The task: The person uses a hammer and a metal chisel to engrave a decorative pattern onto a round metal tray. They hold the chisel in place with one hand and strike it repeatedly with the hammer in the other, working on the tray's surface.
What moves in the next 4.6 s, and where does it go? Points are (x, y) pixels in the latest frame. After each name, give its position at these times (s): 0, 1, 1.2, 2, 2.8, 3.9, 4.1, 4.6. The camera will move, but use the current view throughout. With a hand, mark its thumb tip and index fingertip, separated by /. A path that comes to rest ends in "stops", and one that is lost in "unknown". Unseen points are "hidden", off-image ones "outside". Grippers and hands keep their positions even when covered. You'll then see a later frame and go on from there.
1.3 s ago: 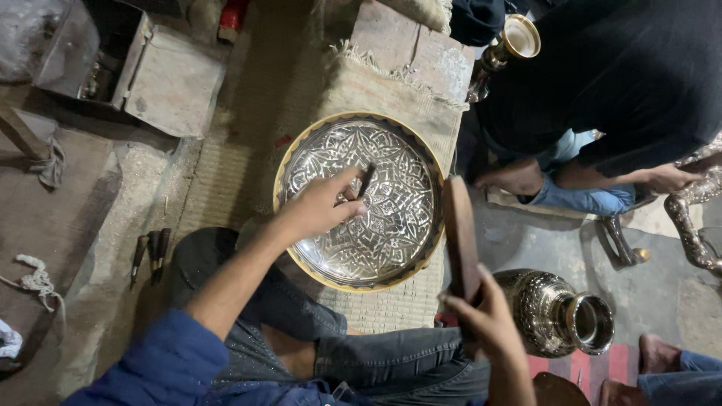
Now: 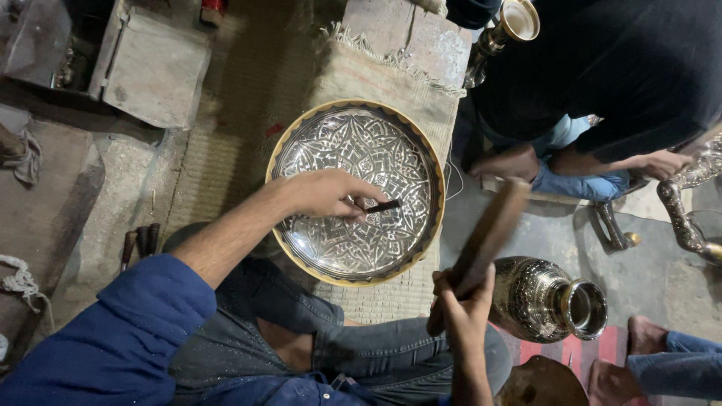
dark metal chisel: (379, 208) (332, 169) (295, 192) (377, 190) (385, 200) stops
flat wooden hammer stick: (478, 254) (459, 264) (457, 233) (441, 271) (458, 225) (451, 220) (454, 218) (443, 227)
left hand: (362, 222)/(387, 204) (333, 198)/(336, 163) (303, 221)/(307, 196) (370, 213)/(385, 178) (371, 222)/(390, 197) (372, 224)/(390, 195) (372, 224)/(390, 197) (370, 226)/(389, 202)
right hand: (439, 277)/(469, 260) (429, 292)/(448, 268) (427, 253)/(446, 233) (413, 297)/(440, 269) (437, 256)/(455, 223) (447, 261)/(466, 227) (442, 254)/(462, 221) (450, 264)/(464, 232)

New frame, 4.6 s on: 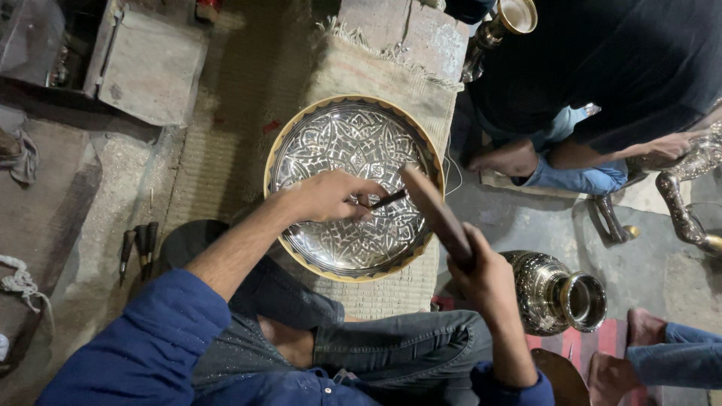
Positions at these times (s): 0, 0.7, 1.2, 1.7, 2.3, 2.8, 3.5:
dark metal chisel: (386, 201) (385, 200) (382, 199) (382, 199) (381, 197) (377, 195) (372, 191)
flat wooden hammer stick: (442, 222) (470, 216) (483, 217) (442, 222) (473, 211) (470, 202) (467, 186)
left hand: (369, 222)/(387, 198) (368, 221)/(388, 202) (371, 222)/(387, 191) (371, 222)/(385, 194) (369, 222)/(381, 195) (364, 217)/(383, 194) (365, 213)/(373, 188)
right hand: (449, 259)/(463, 226) (445, 255)/(465, 223) (450, 248)/(470, 227) (450, 258)/(465, 225) (449, 249)/(472, 217) (450, 247)/(464, 216) (448, 234)/(462, 197)

